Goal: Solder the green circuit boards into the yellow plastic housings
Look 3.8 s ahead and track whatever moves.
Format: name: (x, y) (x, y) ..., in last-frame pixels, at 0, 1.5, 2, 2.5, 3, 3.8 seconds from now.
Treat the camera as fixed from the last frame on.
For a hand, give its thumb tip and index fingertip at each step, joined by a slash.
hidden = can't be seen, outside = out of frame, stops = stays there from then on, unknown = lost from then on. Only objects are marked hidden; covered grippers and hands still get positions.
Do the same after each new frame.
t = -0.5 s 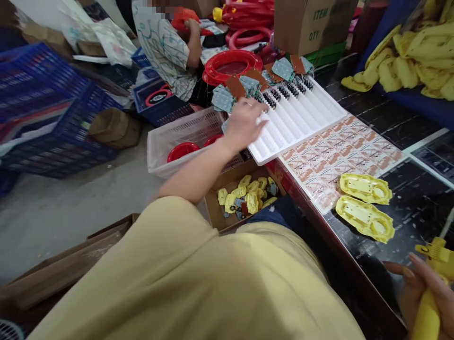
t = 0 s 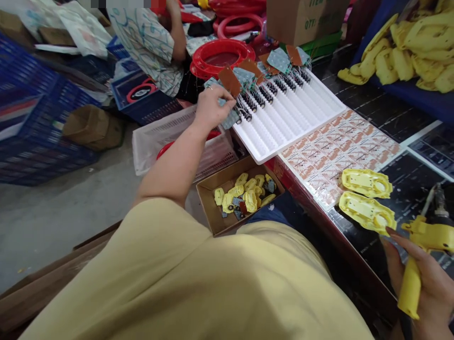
yellow soldering gun: hidden (390, 220) (437, 265) outside (404, 282) (436, 300)
yellow plastic housing: (367, 212) (359, 202) (367, 216) stops
green circuit board with wired speaker: (228, 115) (321, 165) (322, 169) (323, 172) (323, 172) hidden
left hand: (236, 104)/(232, 103) (344, 161)/(342, 163) (347, 189)/(351, 194) (352, 196)/(351, 198) (352, 197)/(350, 198) (356, 199)/(352, 200)

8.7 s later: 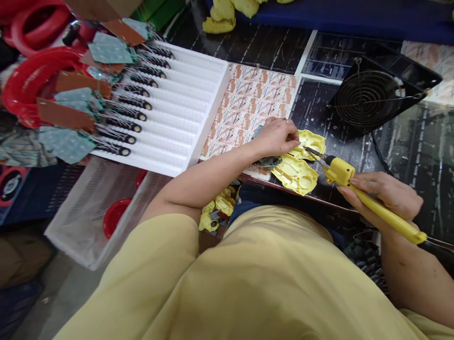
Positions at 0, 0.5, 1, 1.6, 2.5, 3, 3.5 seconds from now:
yellow soldering gun: (351, 183) (367, 176) (363, 170) (385, 172) hidden hidden (408, 187)
yellow plastic housing: (295, 174) (295, 174) (295, 174) (295, 174) (296, 175) (203, 217) hidden
yellow plastic housing: (308, 145) (308, 145) (308, 145) (308, 145) (305, 140) (219, 191) hidden
green circuit board with wired speaker: (259, 132) (259, 132) (259, 131) (266, 138) (275, 146) hidden hidden
left hand: (291, 143)/(295, 144) (292, 142)/(295, 144) (291, 143)/(295, 144) (291, 142)/(295, 144) (267, 178)/(284, 151) (191, 212)/(204, 202) (222, 221)/(226, 214)
right hand: (336, 185)/(349, 191) (345, 182)/(377, 156) (344, 176)/(360, 175) (356, 177)/(378, 168) unknown

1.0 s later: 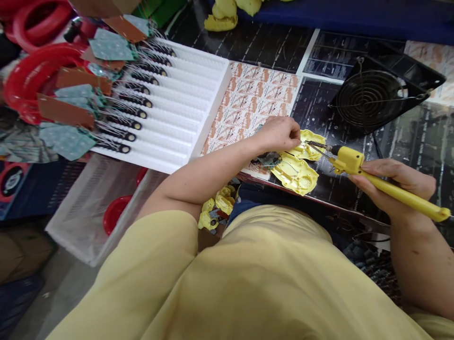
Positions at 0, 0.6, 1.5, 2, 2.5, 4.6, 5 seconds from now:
yellow soldering gun: (363, 171) (385, 172) hidden hidden (409, 189) hidden outside
yellow plastic housing: (295, 174) (295, 174) (296, 175) (202, 216) hidden hidden hidden
yellow plastic housing: (309, 145) (309, 145) (305, 140) (219, 190) hidden hidden hidden
green circuit board with wired speaker: (260, 130) (266, 137) (275, 145) hidden hidden hidden hidden
left hand: (291, 143)/(295, 143) (292, 142)/(295, 143) (267, 177)/(284, 151) (190, 211)/(203, 201) (221, 220)/(225, 213) (282, 178)/(283, 171) (294, 167)/(289, 161)
right hand: (344, 177)/(360, 176) (357, 177)/(379, 169) unknown

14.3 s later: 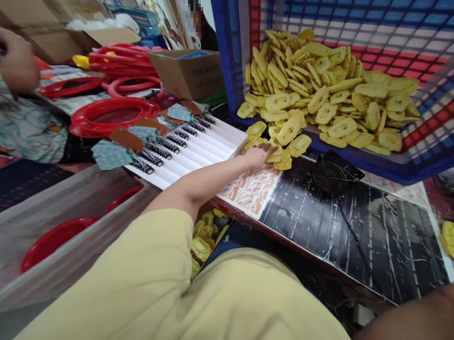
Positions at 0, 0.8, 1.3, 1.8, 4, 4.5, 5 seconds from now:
green circuit board with wired speaker: hidden hidden hidden hidden (152, 125) (237, 178) (248, 190)
yellow plastic housing: hidden (269, 203) (274, 189) (277, 185) stops
yellow plastic housing: hidden (283, 158) (283, 158) (283, 158) (273, 168) stops
left hand: (265, 164)/(275, 146) (283, 196)/(287, 192) (271, 185)/(286, 187) (282, 177)/(291, 173) (165, 120)/(170, 123) (261, 171)/(255, 169) (272, 201)/(276, 204)

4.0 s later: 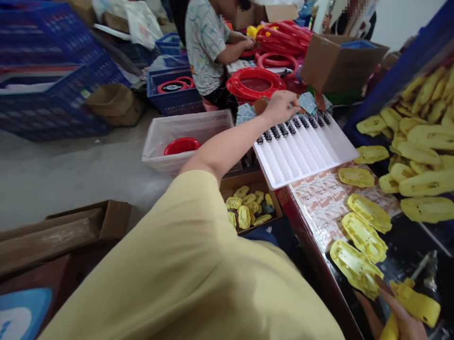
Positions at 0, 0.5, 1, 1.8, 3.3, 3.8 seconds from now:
yellow soldering gun: hidden (405, 304) (411, 323) outside outside outside
green circuit board with wired speaker: (287, 106) (339, 201) (326, 211) stops
left hand: (300, 107)/(300, 110) (378, 216)/(366, 206) (347, 242)/(347, 247) stops

